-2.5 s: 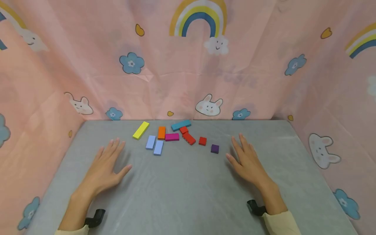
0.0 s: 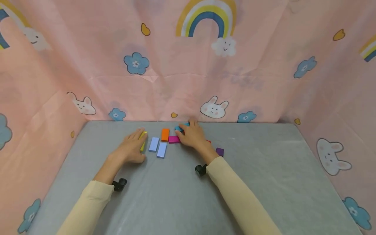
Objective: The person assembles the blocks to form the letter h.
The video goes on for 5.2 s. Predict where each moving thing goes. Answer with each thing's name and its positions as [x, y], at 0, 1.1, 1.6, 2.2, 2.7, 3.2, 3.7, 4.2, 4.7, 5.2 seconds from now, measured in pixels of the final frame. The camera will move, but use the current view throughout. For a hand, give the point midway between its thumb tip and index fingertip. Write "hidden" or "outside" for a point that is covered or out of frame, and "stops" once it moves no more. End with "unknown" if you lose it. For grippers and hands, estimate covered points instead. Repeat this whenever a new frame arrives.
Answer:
long yellow block: [143, 142] [142, 154] [143, 162] [157, 185] [170, 202] [172, 208] [172, 212] stops
long teal block: [182, 127] [183, 129] [186, 127] [183, 139] [180, 157] [178, 163] [176, 168] [173, 172] [172, 177] [171, 180]
left hand: [151, 143] [151, 154] [152, 162] [165, 184] [179, 200] [180, 207] [181, 212] [180, 215] stops
right hand: [183, 128] [188, 129] [191, 127] [187, 139] [185, 155] [182, 162] [180, 166] [177, 171] [175, 176] [174, 178]

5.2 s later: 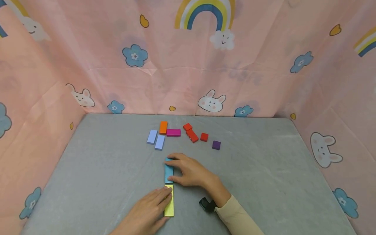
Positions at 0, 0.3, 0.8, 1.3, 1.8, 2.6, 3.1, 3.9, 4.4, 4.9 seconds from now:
light blue block: [160, 142] [160, 142] [160, 142] [160, 142] [160, 142] [160, 142] [160, 142] [160, 144] [165, 145] [169, 150]
left hand: [177, 206] [177, 206] [177, 207] [178, 205] [175, 186] [178, 186] stops
right hand: [172, 170] [172, 172] [172, 172] [171, 172] [179, 160] [181, 154] [166, 146] [164, 144] [167, 143] [172, 151]

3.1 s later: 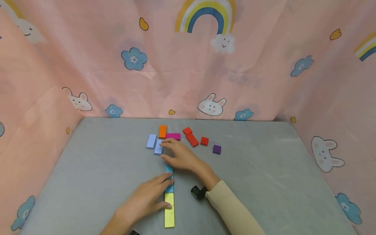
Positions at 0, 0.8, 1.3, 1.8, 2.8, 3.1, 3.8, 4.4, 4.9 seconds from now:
light blue block: [159, 147] [159, 148] [164, 149] [169, 155] [168, 158] stops
right hand: [166, 150] [163, 148] [167, 148] [172, 155] [173, 158] [173, 158] [170, 154] [160, 144] [157, 141]

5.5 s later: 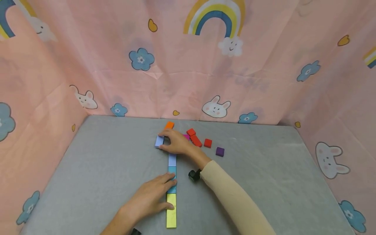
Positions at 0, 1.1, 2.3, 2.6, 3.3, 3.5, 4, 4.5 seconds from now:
light blue block: [159, 141] [173, 143] stops
red rectangular block: [196, 141] [196, 141] [196, 141] [196, 141] [196, 141] [196, 141] [196, 141] [213, 148]
right hand: [165, 141] [178, 144] [176, 144] [176, 145] [179, 142] [185, 142] [203, 141] [209, 145]

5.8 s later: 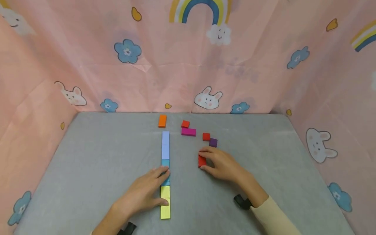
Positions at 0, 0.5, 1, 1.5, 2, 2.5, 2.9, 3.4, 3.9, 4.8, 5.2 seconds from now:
red rectangular block: [202, 161] [206, 179] [207, 193] [208, 200] stops
right hand: [205, 160] [208, 178] [209, 193] [210, 199] [211, 201] [212, 201] [211, 201] [213, 190] [211, 170] [200, 149] [196, 139]

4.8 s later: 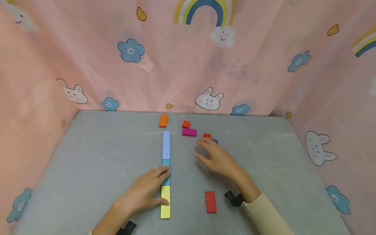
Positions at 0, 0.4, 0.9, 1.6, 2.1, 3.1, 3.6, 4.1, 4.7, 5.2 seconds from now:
magenta block: [189, 132] [189, 132] [187, 132] [188, 139] [189, 141] [201, 164] [208, 174] [208, 177] [209, 179] [209, 181]
right hand: [201, 149] [197, 140] [192, 135] [189, 139] [192, 140] [203, 163] [210, 174] [211, 177] stops

